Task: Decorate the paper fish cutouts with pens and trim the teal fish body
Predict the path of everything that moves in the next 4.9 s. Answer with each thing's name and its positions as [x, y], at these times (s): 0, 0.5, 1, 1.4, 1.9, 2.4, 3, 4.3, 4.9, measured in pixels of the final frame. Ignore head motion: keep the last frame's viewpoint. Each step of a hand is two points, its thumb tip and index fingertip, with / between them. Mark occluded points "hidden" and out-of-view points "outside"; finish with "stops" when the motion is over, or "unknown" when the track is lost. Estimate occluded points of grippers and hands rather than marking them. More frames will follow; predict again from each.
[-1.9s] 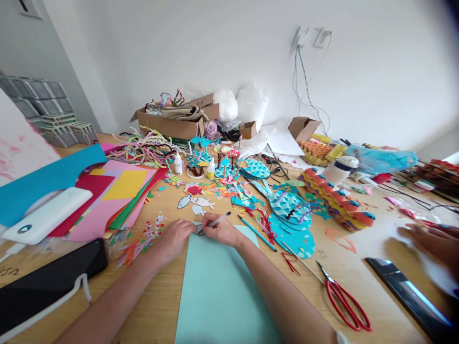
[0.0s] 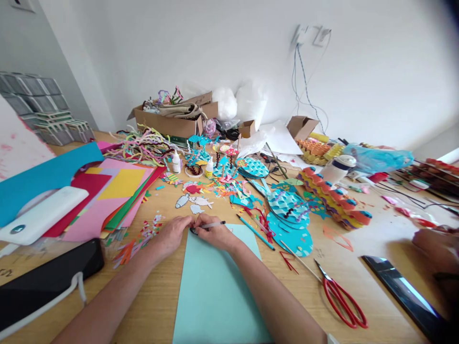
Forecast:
grey marker pen with black tip: [210, 226] [212, 224] [212, 221] [219, 214] [215, 231] [216, 230] [210, 219] stops
left hand: [183, 229]/[192, 231] [183, 228]/[194, 230] [182, 230]/[193, 231] [183, 230]/[194, 231] [192, 239]/[201, 240] [200, 247]/[204, 236] [199, 250]/[203, 238] stops
right hand: [197, 230]/[196, 231] [199, 232]/[198, 232] [203, 232]/[203, 232] [212, 217]/[212, 216] [205, 225]/[201, 226] [204, 225]/[202, 225] [198, 227]/[197, 227] stops

